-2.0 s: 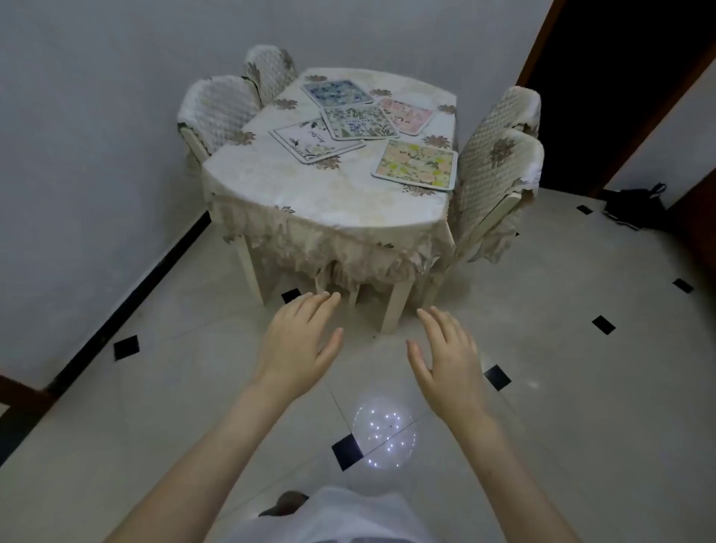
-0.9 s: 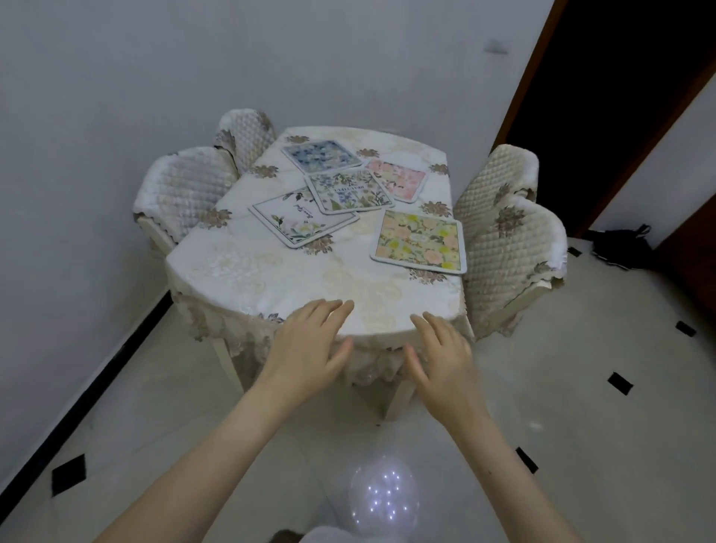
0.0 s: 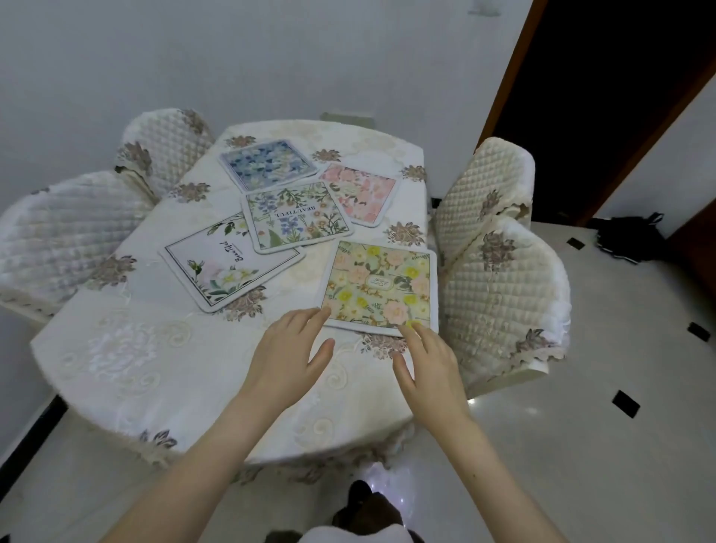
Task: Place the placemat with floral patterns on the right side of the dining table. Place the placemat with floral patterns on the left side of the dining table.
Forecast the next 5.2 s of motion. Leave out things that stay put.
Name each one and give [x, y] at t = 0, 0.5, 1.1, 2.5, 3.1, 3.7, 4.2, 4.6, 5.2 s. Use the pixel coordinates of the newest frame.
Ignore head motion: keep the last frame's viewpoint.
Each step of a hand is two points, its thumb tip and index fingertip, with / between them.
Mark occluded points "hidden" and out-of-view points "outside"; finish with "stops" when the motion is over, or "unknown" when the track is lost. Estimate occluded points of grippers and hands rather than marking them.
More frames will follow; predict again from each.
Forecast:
white placemat with corner flowers and script lettering: [227, 259] [227, 259] [227, 259] [227, 259] [227, 259] [224, 255] [221, 251] [201, 249] [178, 254]
left hand: [331, 338]/[329, 308] [342, 297]/[336, 276] [335, 313]/[315, 302] [320, 318]/[321, 298] [232, 279]/[227, 262] [227, 302]/[223, 282] [196, 287]/[208, 287] [137, 284]/[154, 274] [111, 292]/[140, 270]
right hand: [397, 352]/[401, 327] [412, 307]/[418, 293] [422, 320]/[429, 315] [395, 318]/[393, 308] [288, 270]/[290, 253] [235, 292]/[236, 275] [259, 279]/[243, 261] [221, 295]/[204, 277] [154, 292]/[157, 277]

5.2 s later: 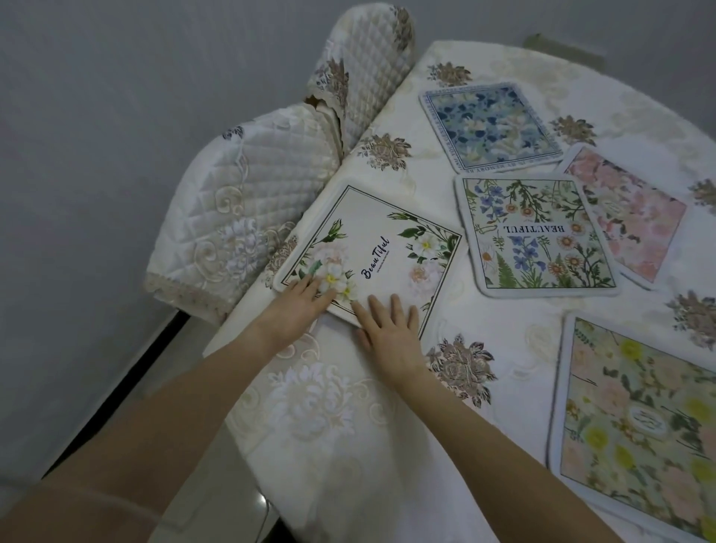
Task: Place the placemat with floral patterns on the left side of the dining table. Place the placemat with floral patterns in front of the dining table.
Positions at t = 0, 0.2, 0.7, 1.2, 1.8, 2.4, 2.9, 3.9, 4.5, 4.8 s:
white placemat with corner flowers and script lettering: [373, 259] [366, 260] [365, 260] [360, 263] stops
wildflower placemat with BEAUTIFUL in capitals: [536, 233] [536, 233] [536, 233] [536, 233] [536, 233] [536, 233] [531, 230] [494, 345] [455, 427] [441, 438]
left hand: [298, 305]/[334, 280] [289, 312]/[327, 284] [313, 320]/[331, 290] [307, 324]/[316, 301] [335, 305]/[325, 289] [507, 300]/[507, 276] [490, 284]/[496, 284] [427, 398]/[477, 386] [363, 521]/[415, 501] outside/[396, 521]
right hand: [356, 329]/[357, 301] [354, 333]/[354, 303] [355, 335]/[356, 304] [351, 334]/[352, 306] [369, 326]/[369, 299] [534, 304]/[537, 278] [544, 295]/[542, 266] [568, 467]/[546, 412] outside outside

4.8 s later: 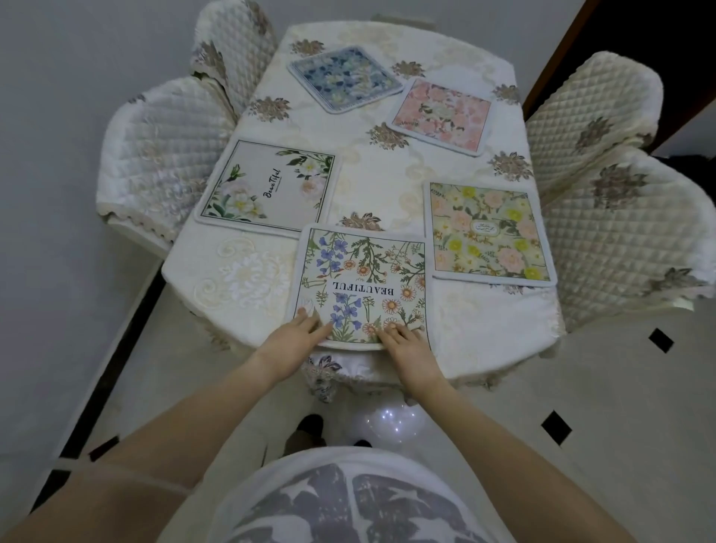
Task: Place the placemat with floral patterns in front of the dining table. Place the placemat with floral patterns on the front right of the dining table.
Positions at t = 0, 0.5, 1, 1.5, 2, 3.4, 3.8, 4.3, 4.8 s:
wildflower placemat with BEAUTIFUL in capitals: [362, 287] [362, 291] [363, 300] [363, 301] [379, 289] stops
left hand: [299, 348]/[330, 316] [306, 320]/[300, 300] [305, 336]/[287, 312] [336, 342]/[339, 305] [358, 298]/[362, 281] outside outside outside outside
right hand: [400, 363]/[381, 324] [401, 332]/[410, 317] [401, 344]/[414, 327] [368, 344]/[373, 316] [401, 303]/[410, 287] outside outside outside outside

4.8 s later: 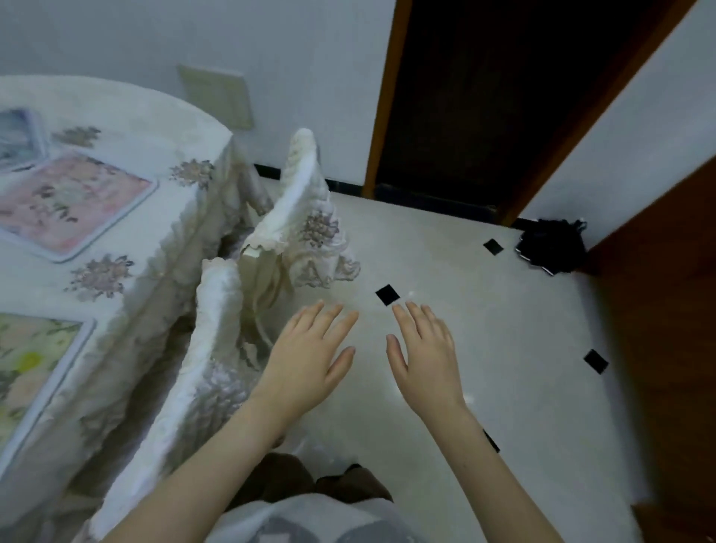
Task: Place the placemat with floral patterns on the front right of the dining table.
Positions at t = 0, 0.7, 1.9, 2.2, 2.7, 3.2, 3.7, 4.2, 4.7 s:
pink floral placemat: [65, 203] [65, 203] [65, 203] [69, 198] [70, 201] [100, 201] [119, 200] stops
left hand: [351, 346]/[349, 315] [312, 195]/[304, 177] [124, 183]/[99, 177] [113, 221]/[86, 213] [110, 217]/[90, 213] [143, 207]/[130, 202] [162, 213]/[148, 200] [144, 169]/[127, 163] [199, 91]/[175, 77]
right hand: [392, 336]/[399, 307] [339, 193]/[336, 174] [135, 156]/[115, 152] [129, 202]/[106, 195] [131, 198]/[104, 199] [164, 183]/[137, 190] [183, 191]/[157, 191] [162, 161]/[149, 156] [225, 84]/[209, 69]

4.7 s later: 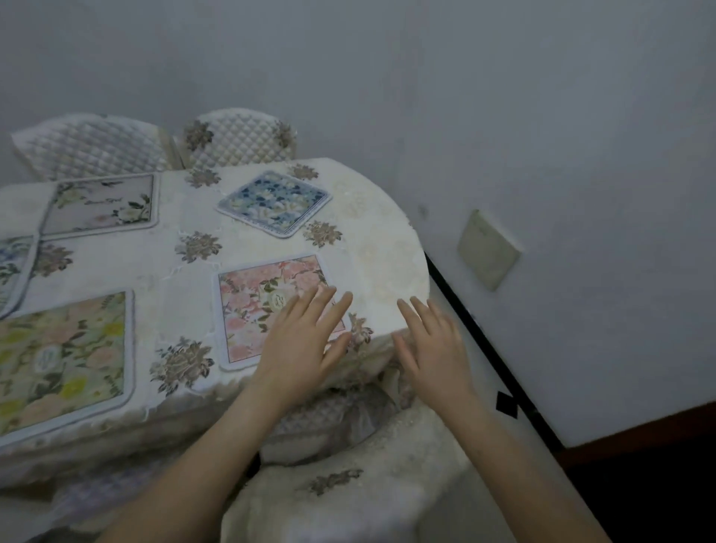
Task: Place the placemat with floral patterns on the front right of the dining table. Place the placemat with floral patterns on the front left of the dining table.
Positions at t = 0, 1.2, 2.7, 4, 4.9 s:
left hand: [347, 330]/[346, 295] [534, 309]/[508, 296] [442, 161]/[425, 156] [350, 158]/[334, 155] [309, 212]/[295, 206]
right hand: [397, 332]/[401, 301] [553, 313]/[548, 298] [449, 157]/[440, 150] [338, 143]/[326, 144] [315, 203]/[297, 202]

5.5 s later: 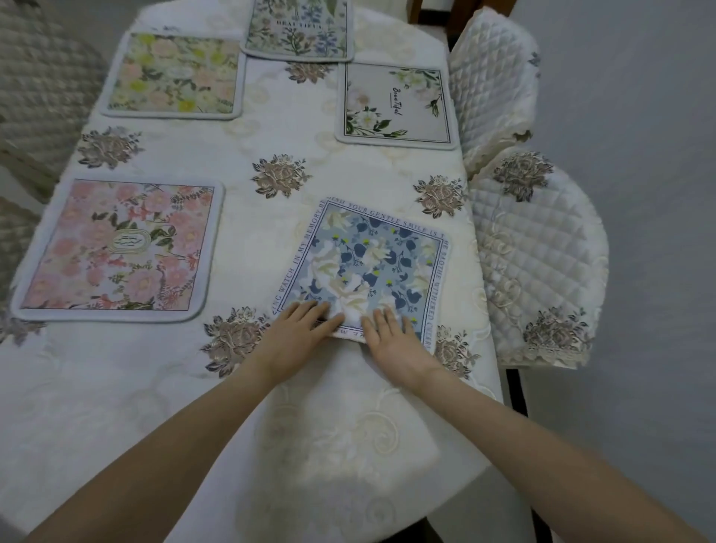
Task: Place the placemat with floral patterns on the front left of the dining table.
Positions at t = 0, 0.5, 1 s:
blue floral placemat: [365, 272] [405, 271] [407, 275]
left hand: [312, 341]/[337, 315] [371, 336]/[403, 312] [387, 343]/[400, 320]
right hand: [381, 336]/[369, 309] [460, 336]/[430, 308] [434, 345]/[429, 316]

